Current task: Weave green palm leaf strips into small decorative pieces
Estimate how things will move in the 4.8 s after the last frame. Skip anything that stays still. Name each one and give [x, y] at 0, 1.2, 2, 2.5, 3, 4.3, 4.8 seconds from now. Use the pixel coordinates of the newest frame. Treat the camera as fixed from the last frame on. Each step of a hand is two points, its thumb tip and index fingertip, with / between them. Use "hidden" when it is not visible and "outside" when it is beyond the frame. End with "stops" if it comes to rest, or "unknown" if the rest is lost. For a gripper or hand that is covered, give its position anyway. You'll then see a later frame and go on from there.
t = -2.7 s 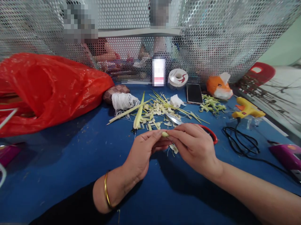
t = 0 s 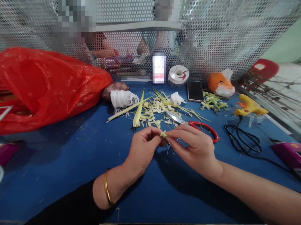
woven palm leaf ornament with stem: [174, 145] [174, 145] [174, 145] [166, 134] [167, 131] [169, 136] [170, 137]
small folded palm leaf piece: [164, 134] [168, 134] [168, 135] [177, 121] [177, 120] [175, 137] [175, 138]
left hand: [164, 138]/[165, 137] [169, 135]/[164, 135] [172, 139]/[162, 139] [161, 139]/[157, 136] [163, 135]/[162, 133] [173, 140]/[172, 136] [173, 140]/[170, 139]
right hand: [171, 138]/[165, 139] [171, 137]/[169, 136] [170, 139]/[169, 142] [178, 121]/[177, 123] [177, 121]/[176, 124] [176, 135]/[163, 136] [177, 136]/[170, 138]

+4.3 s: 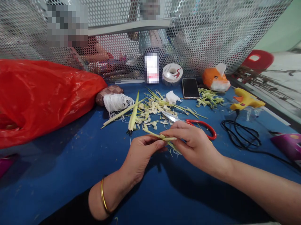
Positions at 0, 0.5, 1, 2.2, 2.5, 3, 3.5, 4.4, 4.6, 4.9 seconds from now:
woven palm leaf ornament with stem: [163, 139] [165, 140] [165, 140] [166, 143] [167, 144] [164, 147] stops
left hand: [168, 142]/[168, 138] [168, 143]/[166, 141] [169, 142]/[167, 139] [167, 137]/[164, 138] [167, 137]/[162, 140] [166, 141]/[161, 139] [167, 141]/[162, 140] [166, 142]/[161, 140] [166, 144]/[161, 142] [166, 140]/[166, 142]
right hand: [170, 137]/[158, 139] [173, 138]/[166, 140] [169, 138]/[169, 135] [169, 136]/[169, 141] [166, 136]/[169, 141] [164, 139]/[167, 143] [165, 139]/[167, 144] [166, 140]/[164, 142] [168, 140]/[165, 143] [169, 137]/[168, 142]

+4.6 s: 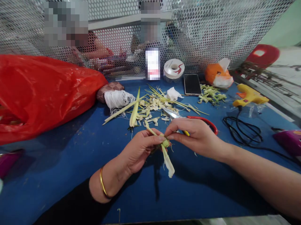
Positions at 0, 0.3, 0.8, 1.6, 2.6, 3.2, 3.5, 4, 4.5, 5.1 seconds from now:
woven palm leaf ornament with stem: [165, 143] [166, 142] [165, 142] [164, 142] [101, 115] [82, 133] [92, 132] [95, 135] [97, 132] [98, 131]
wide tapered palm leaf: [135, 110] [135, 110] [135, 110] [135, 110] [135, 110] [135, 110] [134, 107] [153, 101] [153, 104] [153, 104]
long narrow palm leaf strip: [120, 111] [120, 111] [120, 111] [120, 111] [120, 111] [120, 111] [120, 111] [120, 111] [122, 111] [113, 111]
left hand: [167, 139]/[162, 138] [167, 136]/[167, 137] [167, 137]/[166, 139] [168, 137]/[167, 138] [101, 108]/[102, 109] [80, 129]/[78, 128] [89, 130]/[88, 128] [94, 132]/[92, 131] [95, 130]/[93, 129] [95, 129]/[94, 128]
right hand: [169, 135]/[166, 138] [170, 132]/[169, 137] [171, 136]/[167, 138] [170, 134]/[168, 139] [173, 122]/[172, 124] [153, 120]/[150, 118] [136, 123]/[127, 124] [161, 114]/[150, 116] [136, 115]/[136, 117] [160, 121]/[159, 125]

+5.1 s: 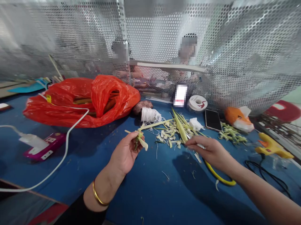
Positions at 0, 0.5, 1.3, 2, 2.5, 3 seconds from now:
woven palm leaf ornament with stem: [140, 136] [140, 136] [140, 137] [162, 138] [153, 118] [131, 115]
long narrow palm leaf strip: [155, 124] [154, 125] [172, 119] stops
left hand: [137, 134]/[139, 132] [138, 134]/[139, 133] [138, 134]/[139, 134] [163, 134]/[163, 137] [154, 115]/[154, 117] [129, 112]/[131, 112]
right hand: [190, 143]/[187, 147] [157, 134]/[157, 135] [178, 140]/[172, 137] [178, 166]/[172, 161] [180, 162]/[178, 166] [178, 171]/[173, 174]

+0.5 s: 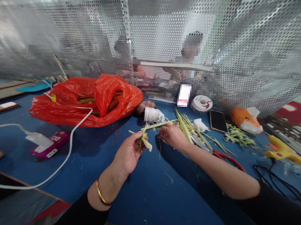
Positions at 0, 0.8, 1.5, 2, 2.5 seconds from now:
woven palm leaf ornament with stem: [143, 137] [143, 137] [165, 139] [158, 119] [135, 115]
long narrow palm leaf strip: [157, 125] [177, 119] stops
left hand: [141, 134]/[143, 133] [141, 134]/[142, 134] [167, 135]/[167, 138] [158, 115]/[159, 118] [133, 112]/[135, 112]
right hand: [161, 134]/[160, 135] [183, 142]/[176, 139] [182, 168]/[176, 163] [184, 164]/[183, 168] [183, 174]/[177, 177]

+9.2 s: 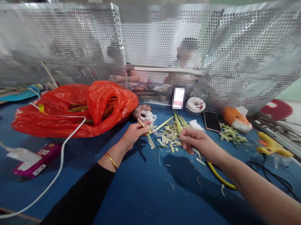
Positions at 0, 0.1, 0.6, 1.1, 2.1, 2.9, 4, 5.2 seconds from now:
woven palm leaf ornament with stem: [148, 133] [149, 135] [148, 153] [145, 152] [131, 118] [131, 118] [139, 124] [156, 131]
long narrow palm leaf strip: [164, 124] [164, 124] [158, 128] hidden hidden hidden hidden hidden
left hand: [152, 129]/[152, 128] [154, 135]/[154, 135] [153, 155]/[151, 156] [150, 154]/[150, 155] [131, 116]/[132, 115] [131, 116]/[131, 114] [142, 121]/[143, 118] [158, 129]/[158, 128]
right hand: [178, 138]/[182, 142] [178, 151]/[181, 153] [162, 125]/[159, 126] [175, 120]/[173, 121] [193, 121]/[190, 124] [235, 103]/[238, 107] [248, 99]/[224, 95] [213, 119]/[199, 119]

